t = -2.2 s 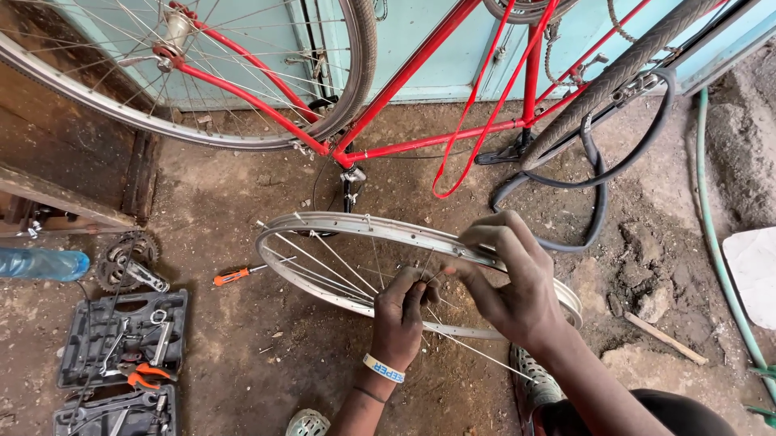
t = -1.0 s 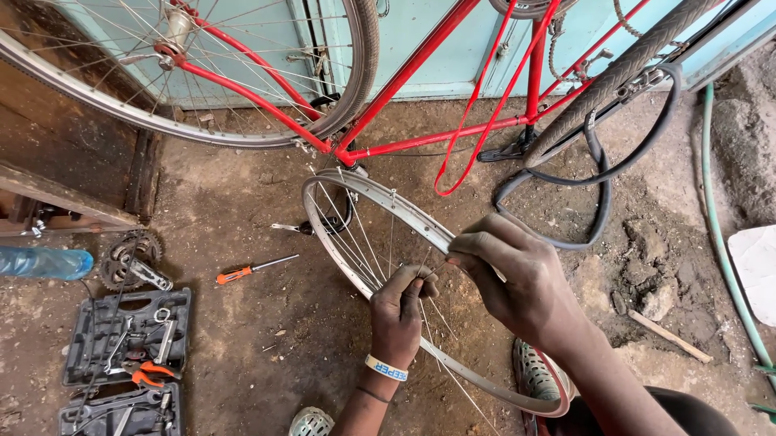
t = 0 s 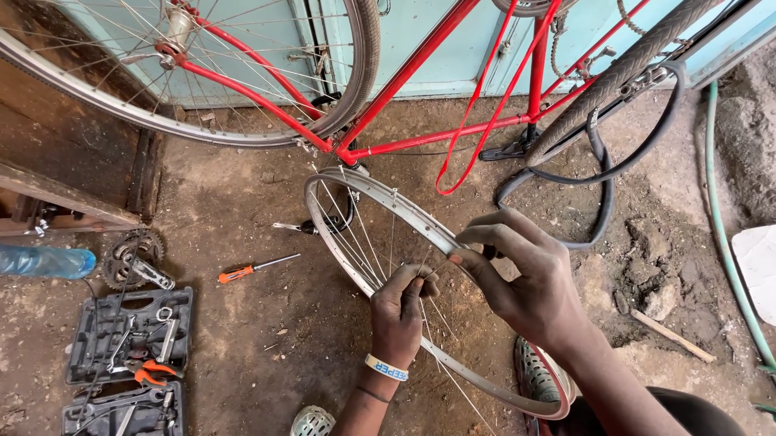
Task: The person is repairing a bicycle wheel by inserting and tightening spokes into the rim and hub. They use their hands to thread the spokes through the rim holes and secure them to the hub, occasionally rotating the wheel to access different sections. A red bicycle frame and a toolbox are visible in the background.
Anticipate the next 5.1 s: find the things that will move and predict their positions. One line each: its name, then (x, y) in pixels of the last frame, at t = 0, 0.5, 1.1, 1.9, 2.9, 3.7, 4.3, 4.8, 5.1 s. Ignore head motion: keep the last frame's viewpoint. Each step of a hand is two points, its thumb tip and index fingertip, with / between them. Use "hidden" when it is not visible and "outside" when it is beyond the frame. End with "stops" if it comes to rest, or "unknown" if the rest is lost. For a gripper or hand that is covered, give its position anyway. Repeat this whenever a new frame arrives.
left hand: (421, 277)/(438, 280) (411, 273)/(426, 274) (448, 295)/(453, 310) (437, 294)/(451, 300) (437, 301)/(447, 313) (434, 298)/(447, 309) (436, 297)/(448, 310) (436, 293)/(449, 305) (436, 288)/(451, 299)
right hand: (457, 257)/(457, 249) (476, 250)/(470, 260) (488, 229)/(486, 239) (506, 219)/(502, 229) (500, 226)/(497, 234) (495, 229)/(493, 237) (493, 230)/(489, 238) (477, 241)/(475, 252) (474, 250)/(465, 245)

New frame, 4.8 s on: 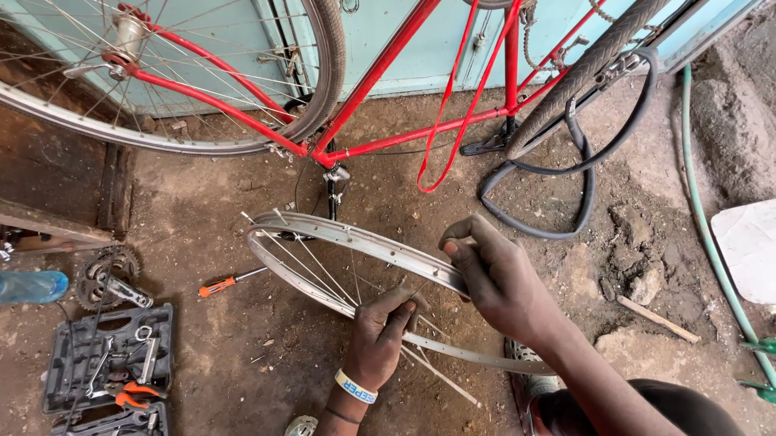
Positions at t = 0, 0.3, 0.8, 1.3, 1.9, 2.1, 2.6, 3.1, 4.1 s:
silver bicycle wheel with loose spokes: (406, 293) (403, 301) (415, 327) (402, 348) (396, 350) (396, 351) (394, 347) (395, 347) (400, 344)
left hand: (414, 302)/(428, 313) (413, 297)/(429, 307) (423, 302)/(444, 309) (410, 303)/(430, 311) (403, 300)/(424, 307) (402, 300)/(422, 309) (401, 302)/(422, 307) (402, 302)/(423, 306) (402, 303)/(421, 313)
right hand: (449, 249)/(449, 260) (442, 262)/(435, 256) (453, 285)/(439, 277) (432, 286)/(422, 284) (431, 277)/(414, 276) (431, 276)/(413, 279) (434, 272)/(414, 278) (444, 268)/(419, 275) (399, 285)/(436, 288)

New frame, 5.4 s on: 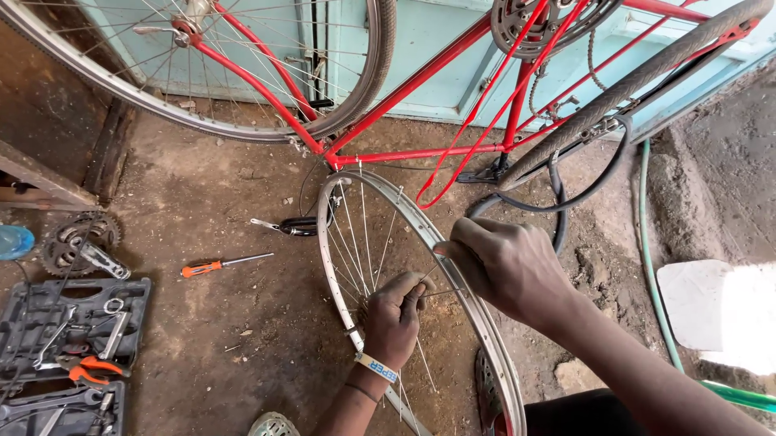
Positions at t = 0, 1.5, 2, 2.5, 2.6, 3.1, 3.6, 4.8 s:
silver bicycle wheel with loose spokes: (421, 317) (379, 300) (381, 286) (384, 273) (393, 272) (398, 304) (382, 267) (387, 269)
left hand: (418, 285)/(435, 295) (370, 297)/(381, 301) unknown
right hand: (444, 247)/(463, 256) (427, 350)/(432, 347) (401, 325)/(415, 325) (408, 311)/(413, 314) (415, 289)/(414, 299) (481, 276)/(483, 276) (479, 259)/(484, 258) (481, 239)/(492, 238)

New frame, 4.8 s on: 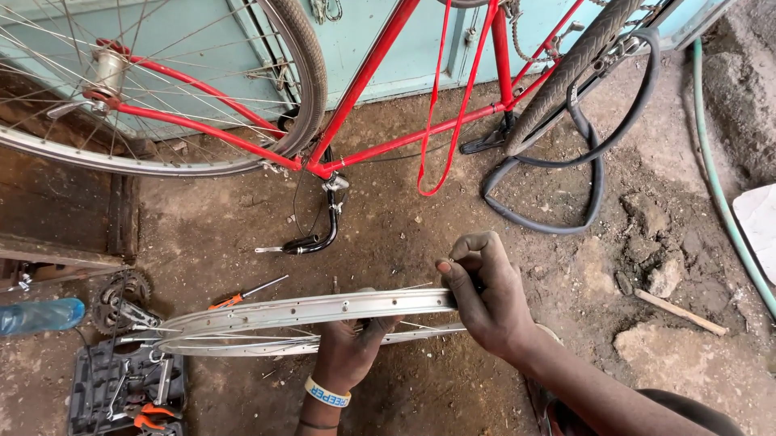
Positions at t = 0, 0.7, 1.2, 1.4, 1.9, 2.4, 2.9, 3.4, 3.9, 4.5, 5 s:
silver bicycle wheel with loose spokes: (346, 322) (352, 323) (377, 327) (376, 324) (372, 329) (370, 337) (368, 338) (358, 333) (347, 338) (362, 335) (361, 333)
left hand: (398, 312)/(394, 306) (404, 308)/(400, 320) (427, 306)/(422, 300) (428, 305)/(425, 307) (430, 307)/(425, 300) (434, 311)/(431, 308) (432, 308)/(427, 309) (422, 302)/(414, 305) (409, 306)/(401, 308) (418, 306)/(415, 306) (416, 305)/(411, 305)
right hand: (445, 268)/(457, 265) (450, 293)/(442, 287) (461, 297)/(451, 292) (462, 298)/(452, 293) (464, 299)/(454, 294) (463, 304)/(465, 305) (446, 303)/(466, 302) (410, 294)/(449, 303) (407, 302)/(428, 299) (412, 308)/(437, 295) (423, 290)/(431, 292)

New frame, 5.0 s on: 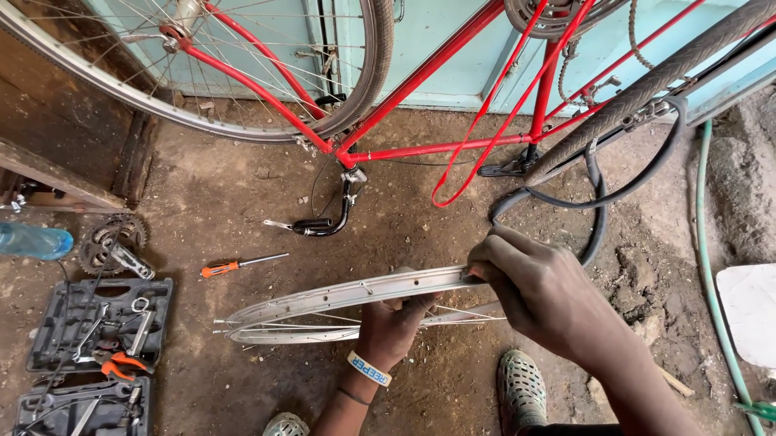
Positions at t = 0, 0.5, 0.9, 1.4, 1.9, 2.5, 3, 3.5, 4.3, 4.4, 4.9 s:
silver bicycle wheel with loose spokes: (390, 304) (388, 303) (391, 304) (394, 301) (405, 290) (415, 306) (391, 326) (360, 332) stops
left hand: (438, 292)/(431, 292) (439, 291)/(433, 290) (438, 291)/(433, 293) (429, 287)/(428, 284) (393, 282)/(384, 284) (386, 282)/(366, 267) (375, 287)/(360, 269) (339, 287)/(332, 265) (339, 281)/(346, 286) (340, 283)/(346, 285) (345, 282)/(349, 290)
right hand: (474, 267)/(477, 273) (471, 263)/(487, 276) (462, 270)/(486, 274) (464, 257)/(483, 246) (454, 252)/(474, 270) (468, 290)/(428, 282) (421, 324)/(426, 303) (409, 353)/(398, 344) (383, 381)/(378, 349) (386, 361)/(385, 349) (396, 322)/(400, 311)

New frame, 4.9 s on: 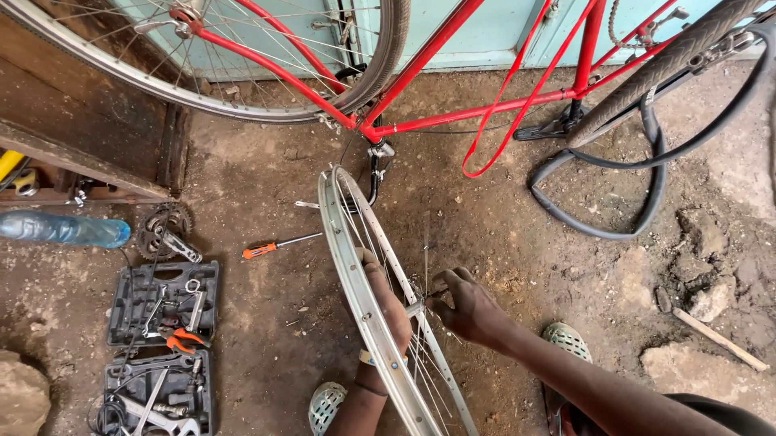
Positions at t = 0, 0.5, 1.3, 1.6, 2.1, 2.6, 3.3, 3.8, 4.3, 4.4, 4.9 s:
silver bicycle wheel with loose spokes: (394, 315) (395, 310) (397, 308) (391, 309) (394, 303) (396, 310) (396, 316) (422, 325) (382, 291) stops
left hand: (372, 264)/(376, 273) (377, 269)/(365, 252) (378, 265)/(367, 251) (366, 259)/(368, 267) (376, 261)/(372, 246) (378, 265)/(381, 247) (358, 251)/(357, 234) (412, 281)/(361, 269) (397, 263)/(339, 284) stops
right hand: (429, 301)/(432, 289) (433, 313)/(439, 320) (429, 334)/(428, 342) (431, 328)/(425, 336) (425, 313)/(407, 280) (421, 331)/(419, 296) outside (524, 354)/(540, 339) (493, 262)/(504, 245) (488, 262)/(509, 250) (462, 306)/(463, 292)

